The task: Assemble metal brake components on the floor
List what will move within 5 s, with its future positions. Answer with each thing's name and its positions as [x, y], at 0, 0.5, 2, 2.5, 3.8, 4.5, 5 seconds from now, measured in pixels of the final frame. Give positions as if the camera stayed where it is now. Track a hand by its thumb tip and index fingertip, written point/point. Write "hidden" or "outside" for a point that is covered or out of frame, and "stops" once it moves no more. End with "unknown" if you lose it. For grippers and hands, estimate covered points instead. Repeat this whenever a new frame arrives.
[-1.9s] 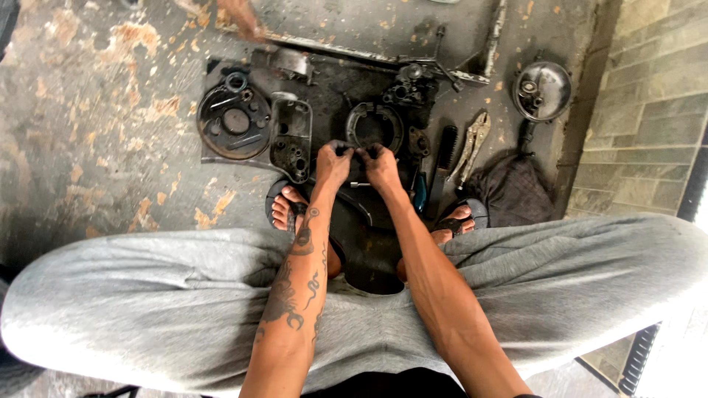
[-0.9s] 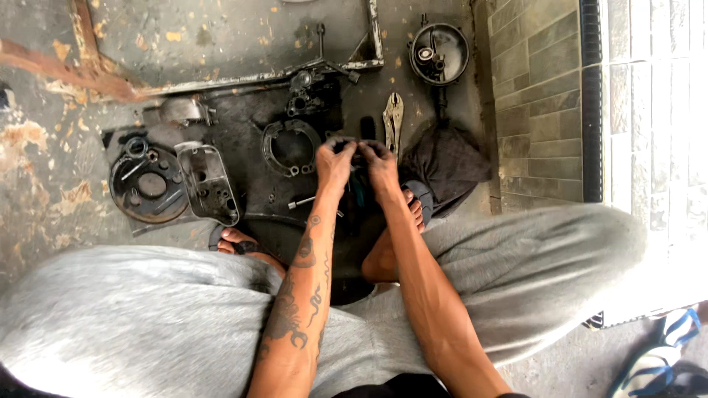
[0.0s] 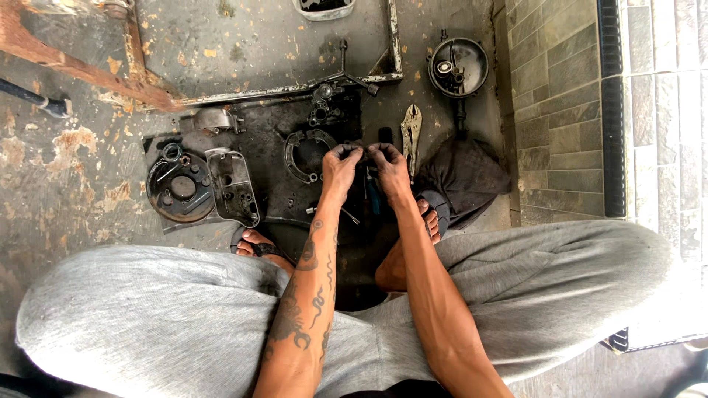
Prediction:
small dark metal part: [365, 149] [367, 152] [399, 122] [314, 152] [285, 208] [285, 201] [291, 198]
left hand: [363, 148]/[363, 148] [366, 153]/[367, 152] [417, 112]/[395, 117] [327, 138]/[319, 141] [287, 203]/[283, 205] [291, 203]/[281, 198] [298, 197]/[291, 195]
right hand: [370, 145]/[369, 146] [371, 152]/[369, 151] [441, 100]/[441, 105] [349, 137]/[343, 140] [336, 186]/[334, 187] stops

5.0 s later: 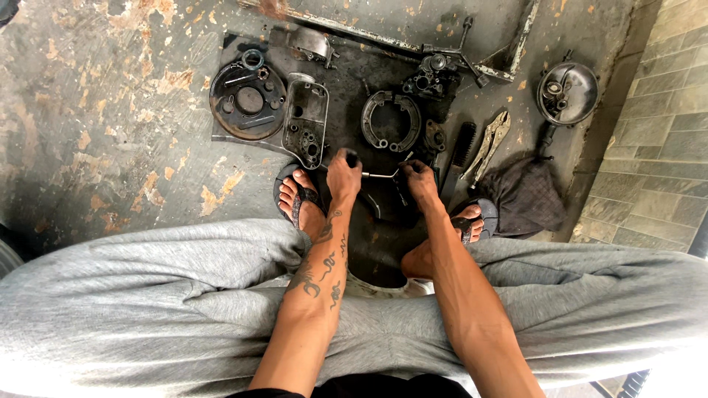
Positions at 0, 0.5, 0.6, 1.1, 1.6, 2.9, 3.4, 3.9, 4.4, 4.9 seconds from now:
small dark metal part: [352, 159] [375, 154] [385, 153] [389, 151] [388, 148] stops
left hand: [359, 161]/[352, 156] [382, 151]/[381, 148] [388, 152]/[386, 149] [390, 150]/[387, 148] [389, 146]/[378, 142] [392, 145]/[384, 143] [389, 147]/[384, 145] [386, 143]/[375, 145] [388, 141]/[378, 143] [392, 139]/[380, 141]
right hand: [400, 166]/[396, 166] [403, 155]/[401, 152] [392, 151]/[391, 147] [392, 152]/[392, 149] [391, 148]/[390, 146] [388, 147]/[388, 143] [388, 148]/[389, 144] [386, 146]/[393, 140] stops

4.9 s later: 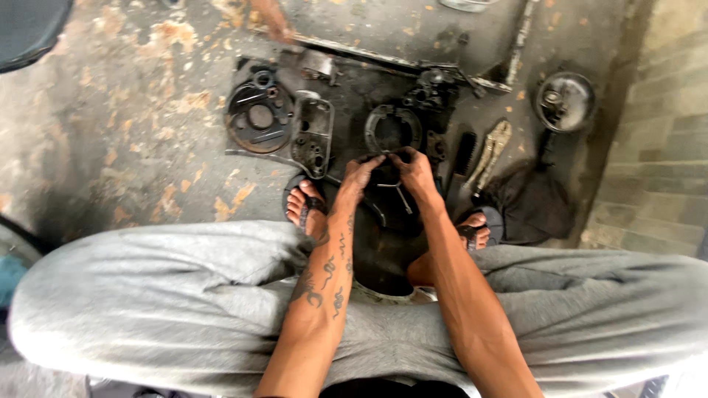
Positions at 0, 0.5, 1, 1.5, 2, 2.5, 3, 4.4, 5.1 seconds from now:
rusty oval metal flange: [436, 146] [436, 146] [436, 146] [436, 146] [436, 146] [436, 146] [436, 146] [436, 146] [480, 143]
small dark metal part: [387, 157] [386, 154] [386, 154] [391, 153] [444, 142] [470, 127] [416, 119] hidden hidden
left hand: [393, 153]/[383, 155] [386, 152]/[382, 152] [388, 152]/[385, 152] [390, 148]/[386, 149] [462, 140]/[455, 140] [489, 123]/[480, 125] [437, 117]/[422, 118] [392, 183]/[384, 170] [391, 174]/[385, 169]
right hand: [389, 155]/[390, 151] [388, 154]/[389, 154] [387, 154]/[388, 153] [395, 154]/[393, 151] [504, 125]/[495, 130] [557, 122]/[538, 123] [474, 127]/[466, 131] [466, 148]/[467, 146] [478, 138]/[486, 136]

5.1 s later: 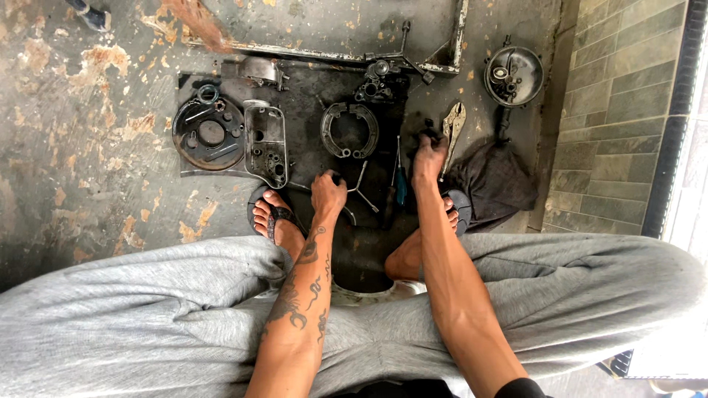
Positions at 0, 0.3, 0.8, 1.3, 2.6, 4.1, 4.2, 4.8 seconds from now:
curved metal brake shoe: [326, 129] [326, 129] [325, 128] [325, 131] [316, 134] [309, 141] stops
left hand: [342, 180]/[337, 176] [339, 177]/[336, 173] [325, 135]/[314, 130] [324, 135]/[317, 126] [328, 124]/[323, 135] [322, 126]/[314, 134] [322, 124]/[314, 134] [318, 120]/[310, 127]
right hand: [423, 132]/[431, 128] [384, 165]/[392, 146] [359, 129]/[367, 117] [351, 130]/[355, 118] [348, 122]/[347, 114] [369, 136]/[381, 126] [367, 133]/[375, 127] [359, 136]/[360, 123]

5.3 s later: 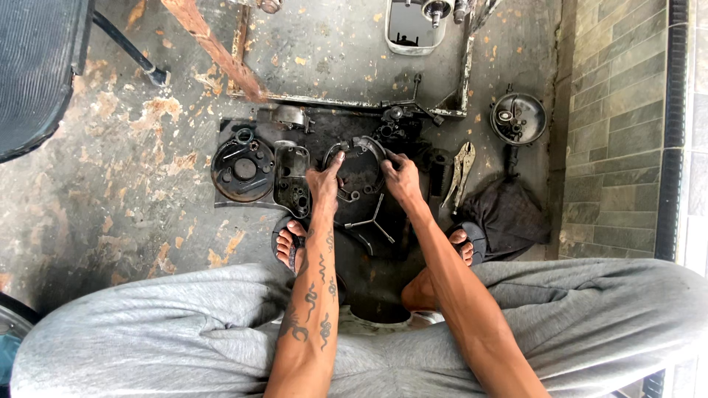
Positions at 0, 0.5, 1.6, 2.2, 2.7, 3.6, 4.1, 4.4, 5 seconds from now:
curved metal brake shoe: [329, 169] [328, 166] [336, 172] [337, 168] [339, 166] [343, 174] [340, 172] [340, 168] [341, 154]
curved metal brake shoe: [383, 161] [381, 161] [391, 168] [392, 163] [387, 163] [393, 174] [390, 171] [387, 166] [380, 166]

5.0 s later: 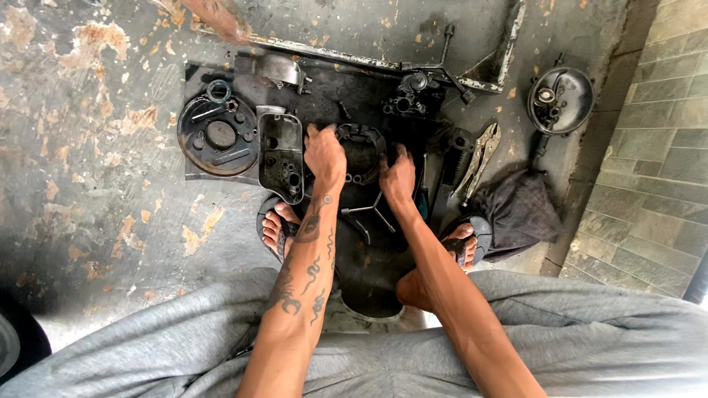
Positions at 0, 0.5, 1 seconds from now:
short black spring: [343, 111] [339, 101] [361, 80]
left hand: [336, 143]/[334, 130] [350, 108]/[337, 106] [366, 85]/[361, 64]
right hand: [383, 153]/[395, 146] [389, 153]/[397, 148] [408, 125]/[402, 120]

